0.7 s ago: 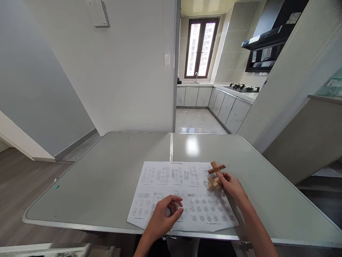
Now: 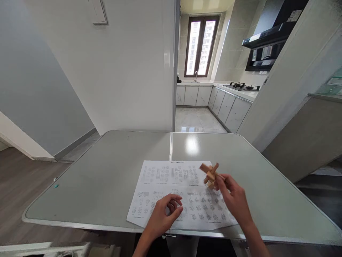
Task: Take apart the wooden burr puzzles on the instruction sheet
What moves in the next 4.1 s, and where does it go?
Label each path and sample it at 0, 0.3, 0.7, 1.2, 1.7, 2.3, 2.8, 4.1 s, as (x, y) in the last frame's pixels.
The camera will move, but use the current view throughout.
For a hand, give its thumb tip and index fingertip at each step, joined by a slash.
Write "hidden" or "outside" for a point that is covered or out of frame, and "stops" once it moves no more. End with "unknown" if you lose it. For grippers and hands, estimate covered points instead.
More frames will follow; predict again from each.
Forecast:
notched flat wooden puzzle piece: (210, 172) (182, 198) (180, 204) stops
C-notched flat wooden puzzle piece: (210, 172) (180, 198) (179, 203) stops
slotted flat wooden puzzle piece: (210, 172) (182, 199) (180, 205) stops
left hand: (183, 207)/(184, 201) (184, 215)/(177, 187) (186, 223)/(179, 189) (184, 223)/(180, 191) (185, 223)/(180, 191) (184, 222)/(180, 190) (185, 221)/(179, 190) (189, 225)/(186, 199)
right hand: (218, 178)/(214, 180) (189, 199)/(186, 202) (186, 204)/(183, 208) (186, 204)/(181, 205) (186, 203)/(182, 204) (186, 204)/(182, 205) (185, 203)/(182, 203) (190, 199)/(187, 201)

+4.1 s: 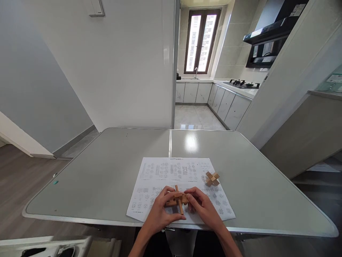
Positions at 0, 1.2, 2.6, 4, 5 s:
notched flat wooden puzzle piece: (177, 200) (178, 200) (173, 199) (171, 189) (171, 189)
C-notched flat wooden puzzle piece: (177, 199) (177, 198) (184, 186) (178, 195) (176, 197)
slotted flat wooden puzzle piece: (179, 200) (180, 199) (186, 187) (180, 196) (174, 200)
left hand: (187, 220)/(185, 195) (187, 220)/(179, 185) (175, 196)/(177, 194) (171, 189)/(172, 196) (167, 189)/(172, 194)
right hand: (188, 195)/(185, 196) (189, 195)/(186, 197) (194, 188)/(191, 189) (189, 193)/(186, 197) (184, 204)/(174, 192)

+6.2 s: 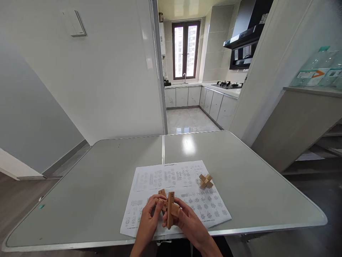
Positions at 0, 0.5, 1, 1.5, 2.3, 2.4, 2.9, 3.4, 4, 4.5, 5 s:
C-notched flat wooden puzzle piece: (170, 207) (170, 207) (170, 207) (169, 206) (170, 206) (170, 206) (172, 207) (173, 204) (173, 210) (174, 214) (172, 214)
slotted flat wooden puzzle piece: (170, 210) (172, 212) (175, 212) (175, 212) (177, 211) (178, 211) (181, 212) (183, 206) (182, 210) stops
left hand: (162, 201)/(167, 206) (162, 200)/(167, 206) (163, 201)/(168, 206) (163, 201)/(167, 207) (165, 202)/(169, 208) (165, 202)/(169, 208) (165, 203)/(169, 210) (165, 202)/(166, 212) (168, 205)/(168, 214) (170, 209)/(169, 218) (168, 208)/(168, 220)
right hand: (179, 210)/(167, 202) (179, 209)/(165, 201) (179, 208)/(166, 202) (179, 208)/(168, 202) (182, 210)/(170, 204) (181, 209)/(170, 205) (182, 208)/(174, 206) (184, 201)/(179, 201) (182, 201)/(178, 208) (184, 205)/(180, 215) (183, 202)/(176, 211)

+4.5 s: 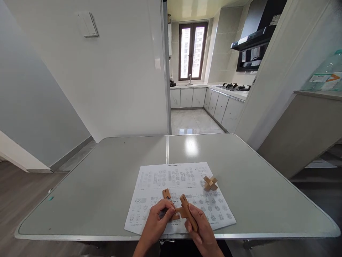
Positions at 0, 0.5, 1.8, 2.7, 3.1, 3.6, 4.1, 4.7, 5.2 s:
notched flat wooden puzzle piece: (168, 198) (168, 198) (168, 198) (168, 198) (168, 198) (174, 200) (174, 194) (152, 176) (146, 174)
C-notched flat wooden puzzle piece: (178, 213) (177, 213) (169, 200) (161, 202) (164, 199) (166, 200) (167, 196) (151, 184) (140, 177)
slotted flat wooden puzzle piece: (189, 212) (187, 211) (190, 201) (182, 197) (181, 197) (180, 199) (178, 195) (156, 175) (151, 172)
left hand: (175, 207)/(173, 216) (173, 206)/(172, 218) (165, 197)/(167, 201) (163, 207)/(159, 198) (166, 204)/(163, 194) (169, 201)/(167, 191) (180, 201)/(177, 183) (159, 178)/(154, 169) (153, 174)/(149, 166)
right hand: (189, 205)/(184, 215) (188, 201)/(180, 210) (190, 195)/(188, 202) (183, 196)/(181, 191) (183, 197)/(180, 193) (184, 197)/(180, 198) stops

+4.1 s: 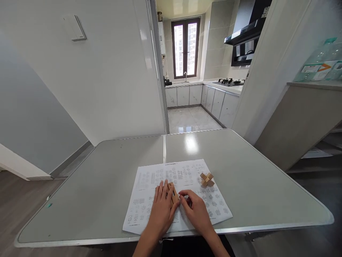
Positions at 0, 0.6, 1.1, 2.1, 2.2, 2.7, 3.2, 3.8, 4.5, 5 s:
notched flat wooden puzzle piece: (169, 194) (148, 177) (143, 176) stops
C-notched flat wooden puzzle piece: (164, 196) (148, 186) (137, 179) (134, 181) stops
slotted flat wooden puzzle piece: (174, 194) (152, 175) (147, 174) stops
left hand: (177, 200)/(174, 183) (156, 178)/(151, 170) (150, 175)/(146, 167) (161, 205)/(160, 216) stops
right hand: (181, 196)/(178, 196) (181, 196)/(179, 197) (181, 196)/(178, 198) (180, 197)/(177, 200) (180, 197)/(177, 200) (179, 198)/(177, 200) (180, 198)/(177, 200) (180, 197)/(177, 200) (180, 198)/(178, 200) (191, 190)/(200, 178)

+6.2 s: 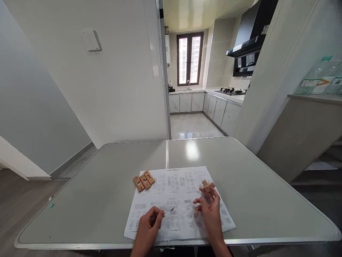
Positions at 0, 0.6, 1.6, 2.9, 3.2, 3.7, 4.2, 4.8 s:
chunky multi-tone wooden burr puzzle: (207, 188) (194, 189) (175, 200) (177, 208) stops
left hand: (164, 210)/(162, 221) (164, 210)/(162, 221) (170, 200)/(171, 196) (181, 216)/(176, 199) (179, 213)/(174, 198) (180, 214)/(175, 198) (185, 219)/(181, 204) (184, 217)/(176, 198)
right hand: (201, 194)/(208, 186) (192, 198)/(194, 191) (179, 220)/(176, 211) (181, 210)/(181, 210) (182, 209)/(177, 206) (184, 208)/(180, 204) (185, 209)/(181, 205) (188, 203)/(185, 199)

